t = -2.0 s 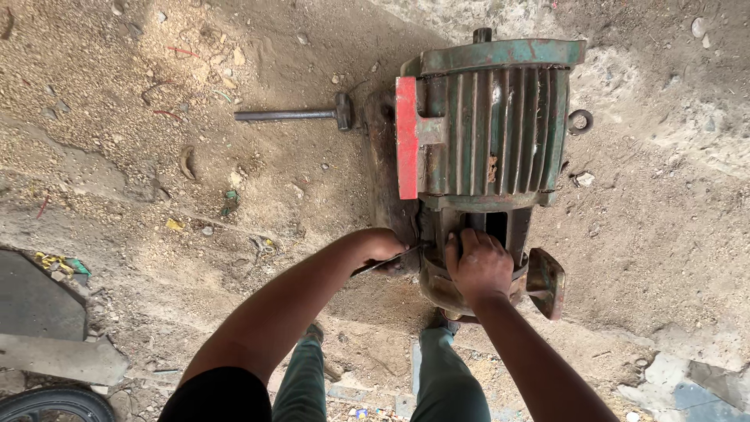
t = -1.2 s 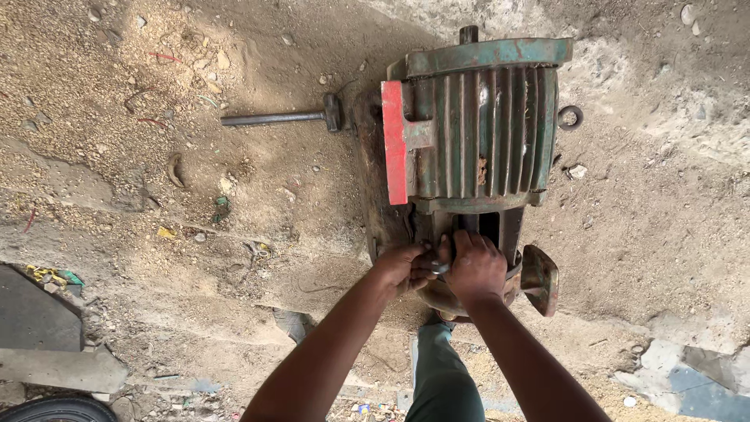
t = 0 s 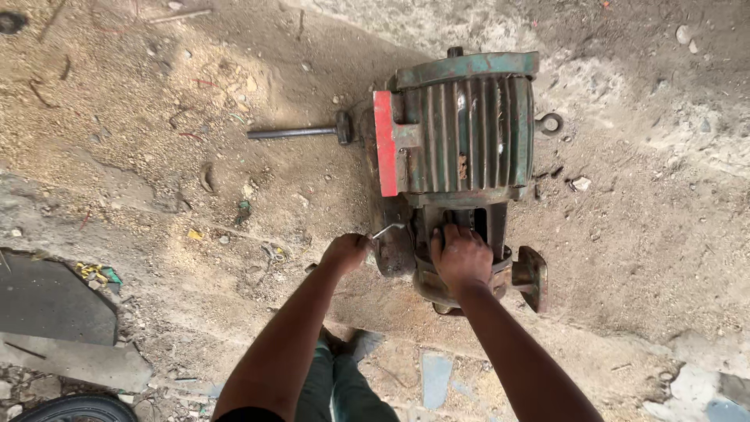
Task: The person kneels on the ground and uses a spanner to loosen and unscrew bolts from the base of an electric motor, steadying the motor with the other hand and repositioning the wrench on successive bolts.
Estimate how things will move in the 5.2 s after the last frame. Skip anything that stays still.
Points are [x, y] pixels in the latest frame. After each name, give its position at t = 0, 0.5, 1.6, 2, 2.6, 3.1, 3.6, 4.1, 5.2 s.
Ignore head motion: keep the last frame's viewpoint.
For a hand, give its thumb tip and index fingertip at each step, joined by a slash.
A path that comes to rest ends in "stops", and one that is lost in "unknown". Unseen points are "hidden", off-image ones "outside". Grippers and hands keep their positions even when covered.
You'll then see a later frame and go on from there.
metal ring spanner: [357, 245] [369, 236] [422, 256] [386, 250] [376, 234] [372, 235] [389, 268] [416, 257] [366, 240]
left hand: [371, 233]/[369, 250] [390, 226]/[389, 227] [418, 240]/[431, 249] [401, 232]/[405, 247] [407, 228]/[406, 227] [409, 234]/[390, 248] [419, 256]/[417, 270] [423, 243]/[424, 260] [373, 240]/[374, 239]

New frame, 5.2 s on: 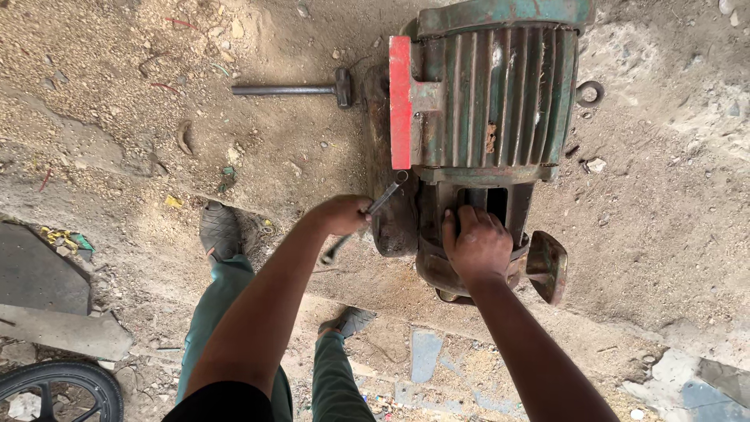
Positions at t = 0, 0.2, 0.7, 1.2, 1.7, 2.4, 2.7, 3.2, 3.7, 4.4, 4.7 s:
metal ring spanner: [366, 216] [366, 202] [376, 216] [384, 238] [422, 261] [378, 240] [366, 214] [376, 207] [381, 247] [432, 255] [423, 230]
left hand: [374, 216]/[374, 214] [372, 201]/[378, 195] [397, 211]/[397, 213] [398, 239]/[390, 245] [435, 243]/[430, 260] [396, 210]/[401, 221] [386, 205]/[385, 215] [404, 207]/[400, 215] [413, 231]/[403, 247] [433, 239]/[431, 248] [422, 215]/[424, 224]

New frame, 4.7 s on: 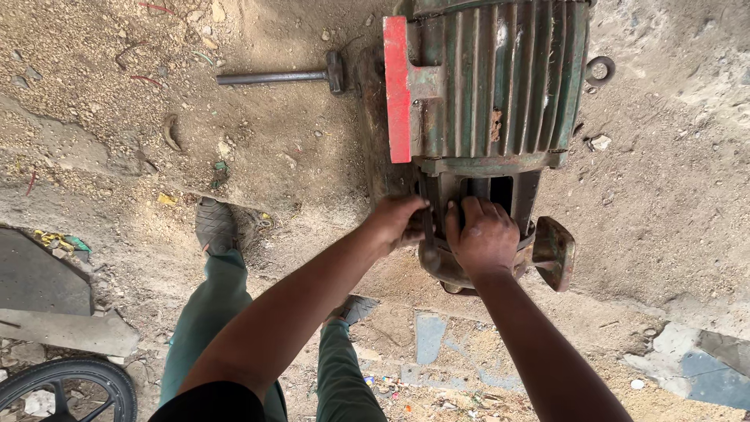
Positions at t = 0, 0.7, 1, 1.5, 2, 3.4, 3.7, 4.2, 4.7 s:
metal ring spanner: [427, 220] [367, 195] [375, 204] [395, 223] [420, 231] [373, 205] [431, 248] [420, 235] [376, 232]
left hand: [425, 205]/[427, 214] [391, 193]/[388, 195] [400, 204]/[400, 203] [402, 222]/[387, 233] [425, 210]/[429, 221] [400, 201]/[385, 219] [431, 232]/[428, 251] [428, 219]/[428, 229] [390, 222]/[394, 230]

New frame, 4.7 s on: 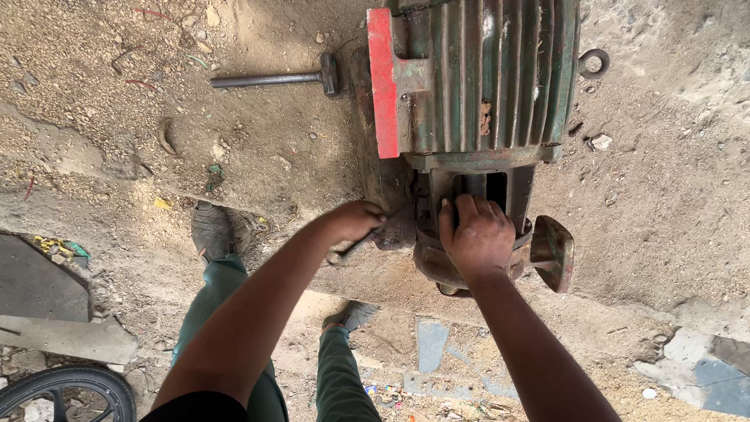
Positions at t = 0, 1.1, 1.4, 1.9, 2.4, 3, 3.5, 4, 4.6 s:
metal ring spanner: [370, 233] [368, 202] [379, 221] [435, 244] [369, 216] [373, 202] [369, 203] [424, 246] [382, 222]
left hand: [385, 222]/[388, 231] [392, 199]/[374, 217] [381, 216]/[376, 237] [435, 234]/[434, 244] [374, 215]/[386, 218] [393, 194]/[385, 206] [391, 197]/[365, 216] [427, 235]/[422, 260] [390, 209]/[391, 217]

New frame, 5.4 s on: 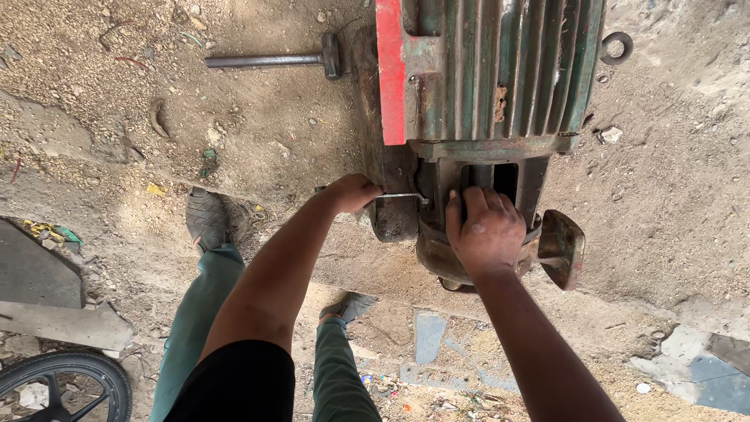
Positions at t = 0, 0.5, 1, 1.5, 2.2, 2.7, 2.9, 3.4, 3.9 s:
metal ring spanner: [373, 196] [372, 204] [440, 234] [384, 206] [369, 193] [372, 181] [371, 186] [380, 231] [432, 232]
left hand: [388, 187]/[370, 206] [386, 196]/[361, 219] [439, 229]/[435, 247] [383, 209]/[392, 211] [381, 185]/[371, 198] [384, 175]/[369, 181] [383, 181]/[369, 188] [395, 225]/[384, 249] [434, 216]/[435, 224]

